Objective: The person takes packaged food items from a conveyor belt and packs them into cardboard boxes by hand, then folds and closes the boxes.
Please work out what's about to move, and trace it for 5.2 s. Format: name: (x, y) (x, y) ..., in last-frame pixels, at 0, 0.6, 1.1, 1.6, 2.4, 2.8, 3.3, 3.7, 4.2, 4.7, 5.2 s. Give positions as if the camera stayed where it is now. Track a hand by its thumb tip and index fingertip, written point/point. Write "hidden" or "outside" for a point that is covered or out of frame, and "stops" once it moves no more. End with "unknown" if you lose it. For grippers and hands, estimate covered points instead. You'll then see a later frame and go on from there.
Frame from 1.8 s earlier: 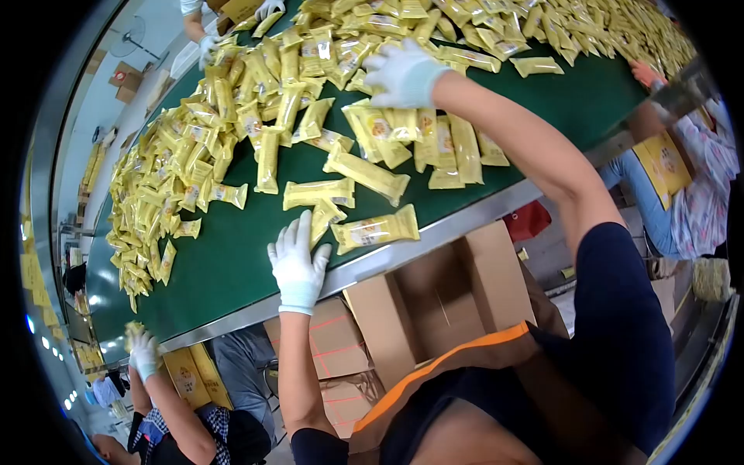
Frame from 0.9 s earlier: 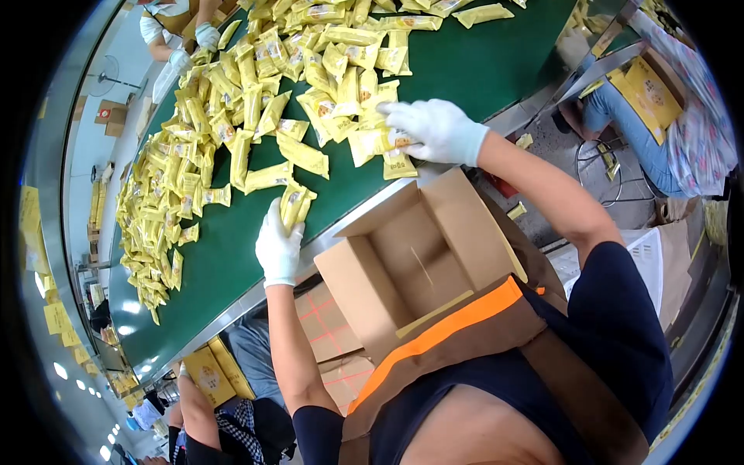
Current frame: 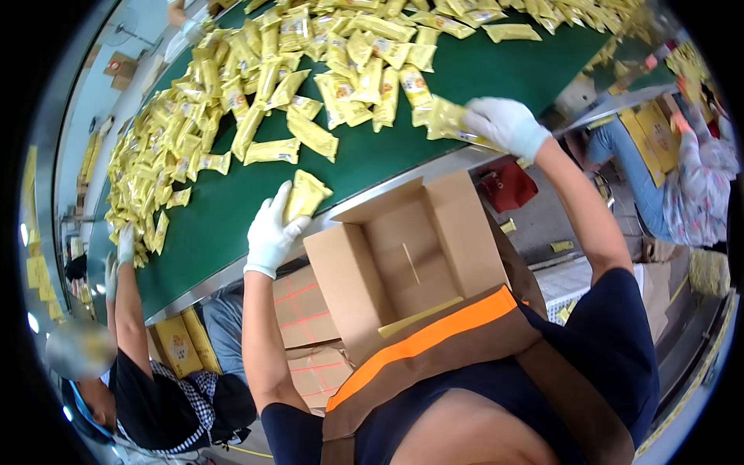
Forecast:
bunch of yellow snack packets: (305, 195) (285, 164) (292, 166) (282, 165) (317, 163) (321, 172) (323, 175) (324, 239) (418, 251) (412, 239) (402, 236)
bunch of yellow snack packets: (453, 121) (453, 118) (432, 121) (449, 112) (348, 53) (335, 69) (471, 116) (411, 296) (415, 315) (427, 308) (420, 286)
left hand: (308, 221)/(286, 184) (288, 189)/(275, 152) (297, 193)/(278, 162) (297, 178)/(266, 135) (319, 193)/(303, 136) (322, 204)/(304, 148) (323, 209)/(302, 144) (324, 303)/(323, 221) (405, 281)/(423, 219) (414, 257)/(429, 222) (265, 133)/(241, 120)
right hand: (465, 122)/(474, 123) (473, 136)/(464, 105) (449, 138)/(443, 111) (461, 140)/(462, 91) (345, 70)/(374, 48) (338, 91)/(354, 62) (480, 143)/(478, 94) (431, 298)/(394, 289) (428, 315)/(399, 295) (420, 292)/(412, 284) (314, 50)/(324, 37)

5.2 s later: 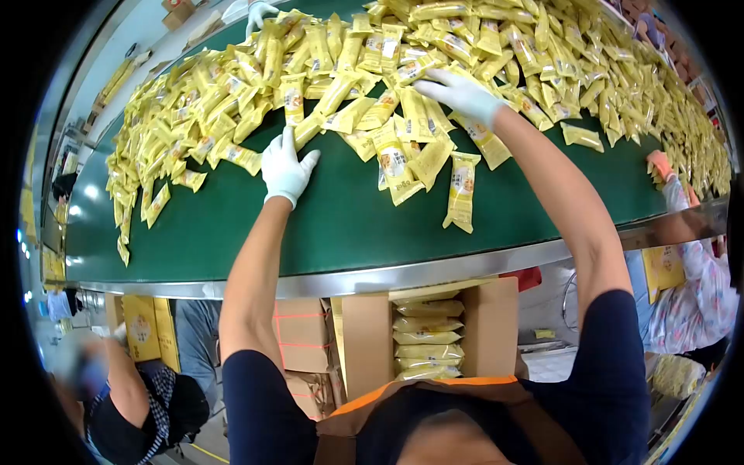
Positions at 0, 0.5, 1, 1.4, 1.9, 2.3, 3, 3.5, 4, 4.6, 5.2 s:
bunch of yellow snack packets: (305, 131) (310, 188) (340, 180) (323, 197) (318, 216) (434, 253) (376, 249) (397, 184) (398, 205) (415, 200) (360, 198)
bunch of yellow snack packets: hidden hidden hidden (467, 141) (476, 181) (495, 162) (513, 197) (508, 198) (513, 185) (492, 189) (514, 187)
left hand: (313, 150)/(291, 124) (313, 211)/(297, 184) (338, 198)/(329, 172) (316, 225)/(311, 192) (321, 241)/(301, 201) (422, 274)/(431, 236) (368, 284)/(373, 223) (420, 213)/(388, 146) (392, 249)/(385, 183) (411, 242)/(401, 172) (388, 234)/(347, 161)
right hand: (414, 90)/(420, 75) (452, 198)/(447, 161) (495, 194)/(505, 166) (470, 170)/(482, 146) (486, 217)/(500, 198) (503, 177)/(516, 164) (521, 222)/(529, 185) (516, 224)/(525, 195) (523, 211)/(529, 170) (507, 221)/(509, 177) (531, 231)/(540, 181)

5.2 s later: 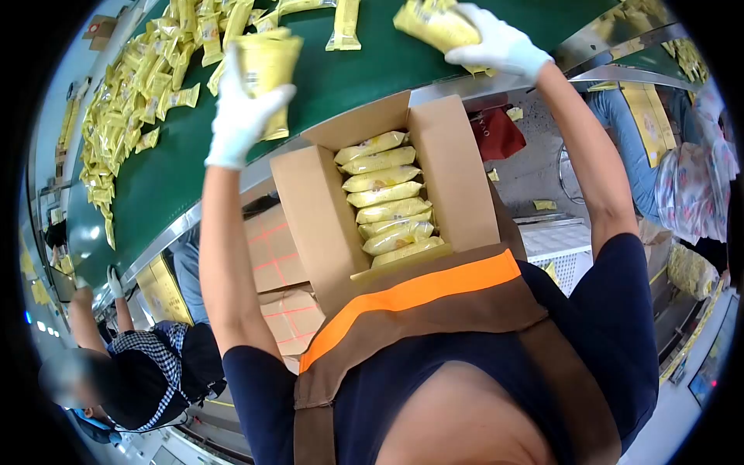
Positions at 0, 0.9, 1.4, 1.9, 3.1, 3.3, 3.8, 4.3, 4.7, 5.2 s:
bunch of yellow snack packets: (267, 72) (404, 169) (380, 158) (380, 158) hidden hidden hidden hidden hidden hidden
bunch of yellow snack packets: (432, 23) (395, 252) (397, 215) (397, 215) hidden hidden hidden hidden hidden hidden
bunch of yellow snack packets: hidden (261, 42) (250, 29) (244, 58) (394, 154) (407, 154) (385, 167) hidden hidden hidden
bunch of yellow snack packets: hidden (340, 22) (336, 32) outside (393, 247) (400, 252) (396, 240) hidden hidden hidden
left hand: (290, 87)/(244, 47) (397, 185)/(418, 147) (281, 36)/(255, 18) (227, 90)/(234, 58) (385, 192)/(397, 148) (409, 192)/(414, 154) (299, 175)/(309, 157) (338, 213)/(322, 194) (344, 211)/(326, 189) (310, 210)/(289, 199)
right hand: (455, 51)/(452, 6) (426, 261)/(400, 250) (345, 18)/(320, 18) outside (410, 271)/(380, 246) (442, 258)/(414, 255) (449, 170)/(448, 169) unknown

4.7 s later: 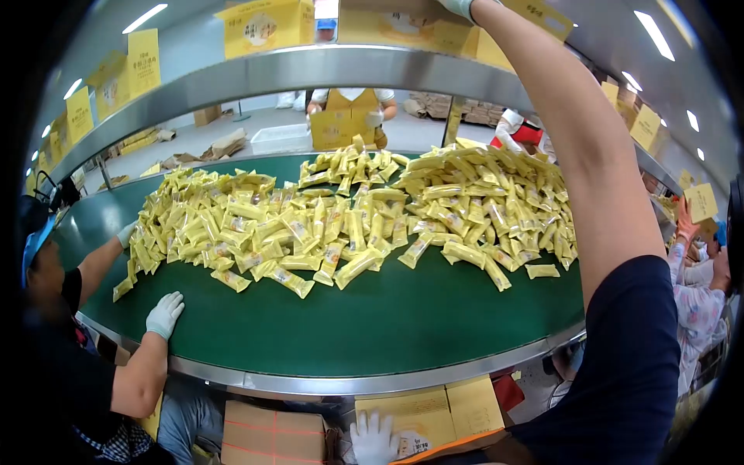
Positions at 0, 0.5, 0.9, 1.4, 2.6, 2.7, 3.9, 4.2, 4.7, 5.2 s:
yellow cardboard box: (428, 421) (429, 428) (428, 433) (447, 444) (476, 446) (464, 439) (440, 430) (461, 420) (441, 426) (441, 426)
left hand: (396, 436)/(388, 417) (374, 428)/(353, 414) (374, 427)/(358, 414) (381, 435)/(371, 414) (507, 429)/(505, 396) (495, 423)/(478, 389) (417, 443)/(397, 409) (429, 438)/(398, 406) (285, 362)/(261, 335) (294, 320)/(286, 304)
right hand: outside (479, 377)/(462, 362) (497, 420)/(497, 406) (533, 409)/(536, 394) (518, 414)/(511, 410) (545, 381)/(529, 381) (472, 438)/(474, 403) (493, 376)/(489, 362) (319, 207)/(327, 200) (317, 255)/(325, 246)

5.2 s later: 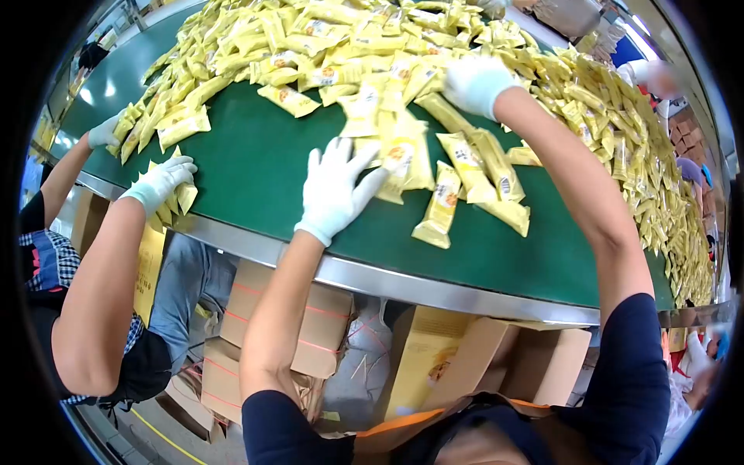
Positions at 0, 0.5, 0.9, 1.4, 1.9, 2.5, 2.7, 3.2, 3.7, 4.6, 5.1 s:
bunch of yellow snack packets: hidden hidden hidden (513, 221) (564, 267) (533, 230) (505, 223) (501, 214) (502, 229) (483, 221) (441, 243)
bunch of yellow snack packets: hidden hidden hidden hidden hidden (611, 231) (608, 227) (619, 274) (610, 286) (603, 288) (586, 222)
left hand: (382, 177)/(374, 148) (358, 183)/(351, 154) (358, 174)/(346, 140) (503, 241)/(496, 199) (548, 267)/(563, 248) (509, 244)/(528, 211) (476, 231)/(506, 202) (480, 233)/(486, 197) (493, 238)/(485, 205) (468, 243)/(468, 194) (432, 273)/(422, 192)
right hand: (443, 93)/(455, 86) (398, 92)/(407, 77) (537, 136)/(530, 123) (567, 206)/(564, 177) (559, 281)/(569, 249) (595, 261)/(585, 246) (592, 245)/(586, 229) (600, 280)/(610, 256) (590, 290)/(599, 277) (580, 303)/(593, 270) (571, 238)/(567, 207)

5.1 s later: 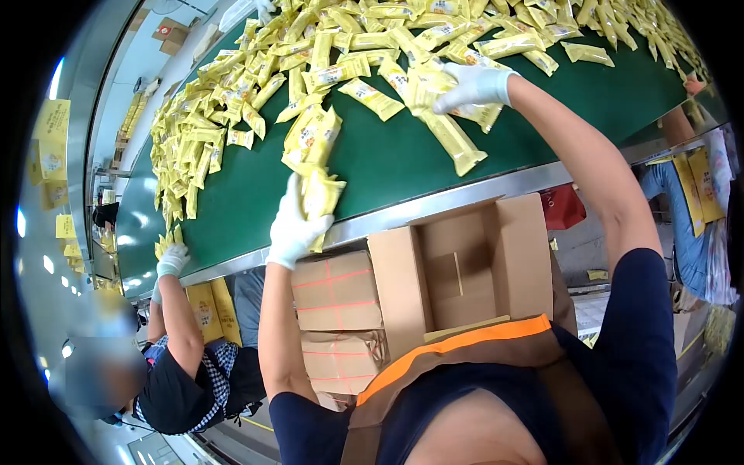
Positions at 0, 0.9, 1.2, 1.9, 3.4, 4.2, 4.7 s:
bunch of yellow snack packets: (319, 198) (286, 186) (275, 193) (334, 185) (445, 245) stops
bunch of yellow snack packets: (430, 88) (516, 113) (516, 112) (496, 138) (456, 300) stops
bunch of yellow snack packets: hidden hidden hidden hidden (279, 149) (347, 161) (352, 134)
bunch of yellow snack packets: hidden hidden hidden hidden (422, 139) (422, 139) (419, 68)
left hand: (329, 219)/(293, 175) (295, 184)/(272, 161) (278, 191)/(270, 172) (349, 211)/(313, 161) (383, 202)/(382, 168) (349, 202)/(350, 169) (350, 156)/(337, 129)
right hand: (435, 111)/(442, 79) (527, 139)/(520, 94) (526, 139)/(521, 92) (510, 173)/(492, 108) (450, 221)/(432, 212) (465, 147)/(462, 129) (426, 82)/(429, 66)

